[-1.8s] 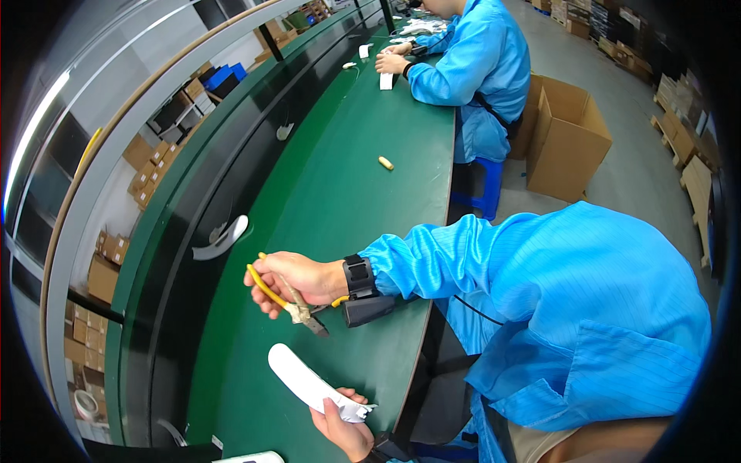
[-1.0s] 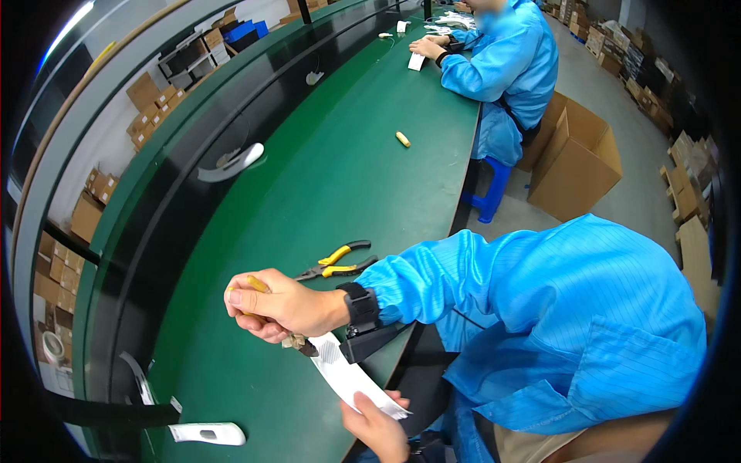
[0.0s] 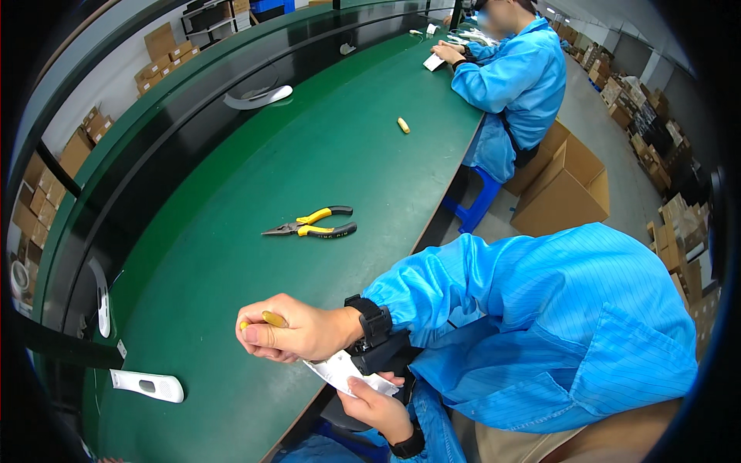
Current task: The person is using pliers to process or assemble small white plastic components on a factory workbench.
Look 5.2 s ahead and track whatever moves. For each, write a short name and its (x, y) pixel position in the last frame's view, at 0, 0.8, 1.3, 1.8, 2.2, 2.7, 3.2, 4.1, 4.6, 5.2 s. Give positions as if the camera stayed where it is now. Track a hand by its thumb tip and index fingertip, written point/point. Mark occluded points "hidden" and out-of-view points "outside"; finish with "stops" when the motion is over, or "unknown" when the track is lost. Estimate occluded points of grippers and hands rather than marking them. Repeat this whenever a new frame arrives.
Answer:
yellow-handled cutting pliers: (272, 322) (277, 311) (276, 310) (277, 311) (280, 313) (305, 328) (313, 320) (332, 331) (337, 331) (348, 332)
curved white plastic shell: (347, 374) (346, 373) (345, 372) (347, 373) (349, 373) (347, 377) (337, 370) (329, 362) stops
right hand: (242, 334)/(259, 350) (245, 319)/(261, 337) (245, 318)/(261, 336) (245, 320)/(263, 338) (247, 322)/(263, 340) (276, 339)/(282, 350) (286, 340)/(287, 343) (304, 313)/(301, 317) (315, 314)/(313, 317) (325, 336)/(323, 336)

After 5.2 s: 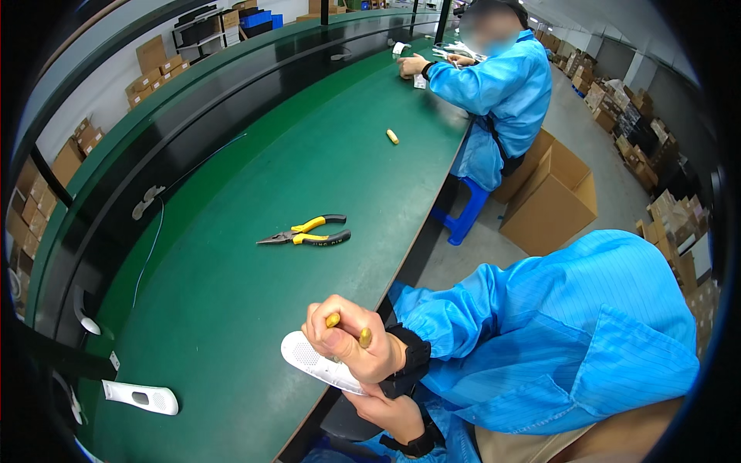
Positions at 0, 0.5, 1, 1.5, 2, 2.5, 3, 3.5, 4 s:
yellow-handled cutting pliers: (347, 331) (344, 343) (273, 252) (285, 275) (257, 266) (140, 352) (112, 379) (148, 425) outside
curved white plastic shell: (326, 367) (324, 372) (276, 395) (243, 415) (220, 417) (222, 462) outside (223, 457) (275, 462)
left hand: (362, 380)/(356, 370) (356, 385)/(348, 375) (311, 413)/(291, 386) (270, 435)/(254, 411) (244, 435)/(229, 417) outside/(237, 462) outside outside/(254, 460) outside/(279, 459)
right hand: (325, 335)/(322, 337) (322, 349)/(317, 344) (252, 266)/(256, 270) (259, 233)/(258, 251) (226, 208)/(209, 234) (132, 281)/(123, 302) (100, 309)/(98, 328) (94, 352)/(105, 378) outside

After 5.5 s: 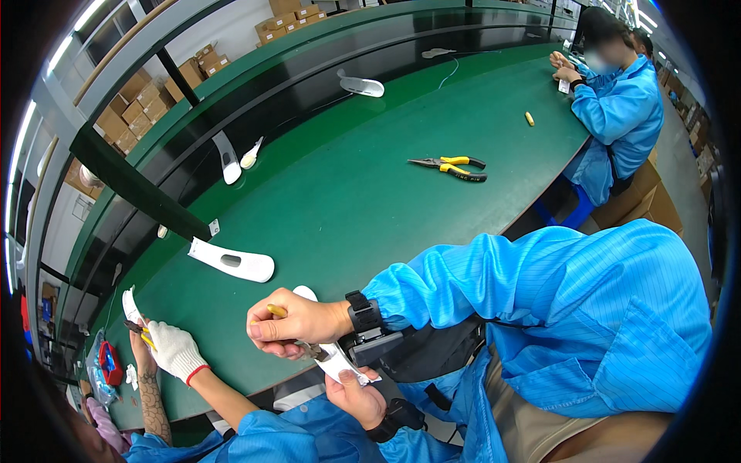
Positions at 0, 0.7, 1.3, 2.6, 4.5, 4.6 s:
yellow-handled cutting pliers: (296, 339) (294, 363) (292, 315) (362, 377) (326, 320) (326, 320)
curved white plastic shell: (329, 351) (315, 327) (334, 356) (319, 338) (325, 349) (325, 349)
left hand: (338, 369)/(339, 359) (338, 369)/(335, 357) (350, 361)/(345, 353) (347, 365)/(338, 357) (353, 360)/(351, 353) (353, 360)/(351, 354)
right hand: (248, 331)/(269, 347) (283, 390)/(294, 387) (265, 331)/(280, 338) (340, 388)/(342, 384) (301, 336)/(306, 344) (300, 336)/(306, 344)

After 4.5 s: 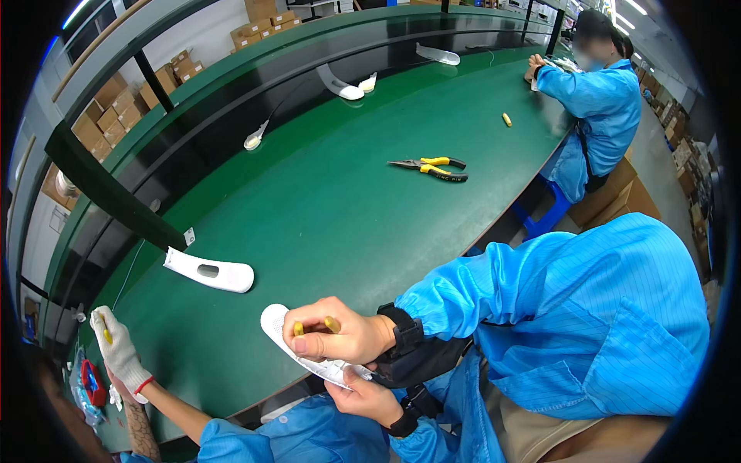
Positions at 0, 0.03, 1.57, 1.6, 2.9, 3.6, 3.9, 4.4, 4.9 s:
right hand: (291, 347)/(296, 354) (290, 347)/(296, 355) (291, 349)/(298, 354) (290, 348)/(297, 354) (289, 349)/(298, 352) (286, 349)/(295, 352) (287, 360)/(295, 360) (287, 365)/(297, 364) (292, 366)/(299, 364)

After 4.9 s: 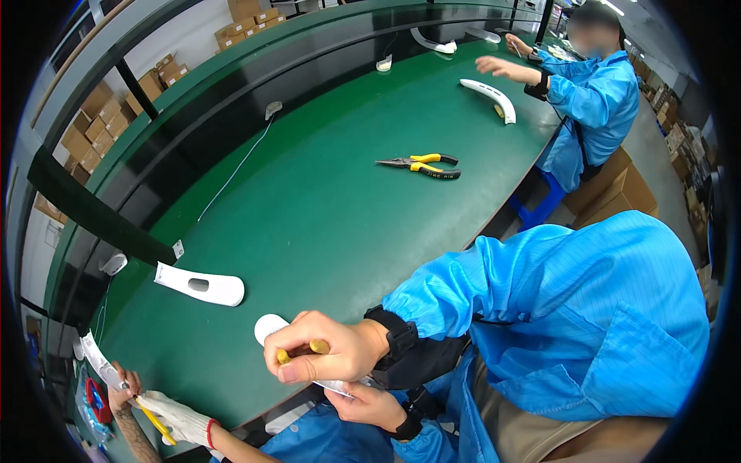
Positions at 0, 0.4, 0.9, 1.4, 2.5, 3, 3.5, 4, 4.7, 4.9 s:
yellow-handled cutting pliers: (304, 350) (300, 359) (458, 64) (467, 86) (477, 90) (494, 96) (504, 97) (467, 109) outside outside
curved white plastic shell: (310, 365) (302, 363) (378, 223) (428, 128) (427, 80) (495, 84) (451, 90) (420, 44) stops
left hand: (343, 379)/(334, 374) (338, 381)/(329, 374) (337, 339)/(319, 329) (361, 212)/(353, 199) (364, 175)/(337, 161) (404, 163)/(410, 150) (373, 176)/(373, 162) (284, 139)/(262, 125) (311, 202)/(301, 191) (317, 195)/(311, 187)
right hand: (285, 382)/(293, 378) (281, 385)/(289, 383) (352, 106)/(343, 119) (447, 67)/(433, 75) (458, 71)/(445, 75) (441, 109)/(425, 106) (445, 81)/(429, 89) (452, 78)/(450, 96) (461, 5)/(449, 7) outside

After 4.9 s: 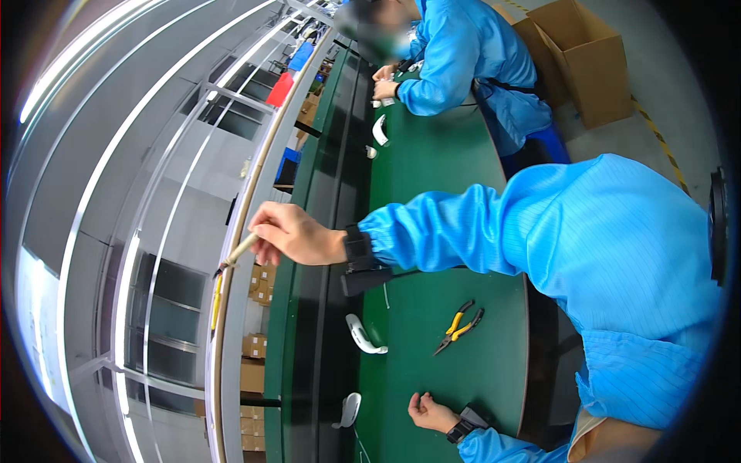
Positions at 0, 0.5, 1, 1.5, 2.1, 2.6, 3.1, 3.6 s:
yellow-handled cutting pliers: (235, 255) (234, 211) (210, 227) (210, 227) (210, 227) hidden hidden hidden
yellow and black needle-nose pliers: (456, 330) (456, 330) (456, 330) (456, 330) (460, 339) (455, 374) (461, 381) (457, 423)
curved white plastic shell: (435, 215) (435, 215) (435, 215) (435, 215) (443, 211) (438, 290) (447, 322) (441, 330)
white plastic shell with slot: hidden hidden hidden hidden (443, 234) (441, 315) (463, 353) (455, 357)
left hand: (427, 395)/(419, 393) (430, 392)/(422, 390) (408, 398)/(404, 394) (435, 379)/(420, 376) (490, 342)/(484, 326) (470, 387)/(441, 389) (482, 383)/(453, 388) (445, 446)/(463, 431)
right hand: (258, 230)/(256, 234) (215, 254)/(218, 247) (203, 323)/(197, 312) (431, 246)/(414, 228) (468, 233)/(461, 230) (476, 314)/(458, 316) (499, 333)/(482, 336) (491, 348)/(481, 345)

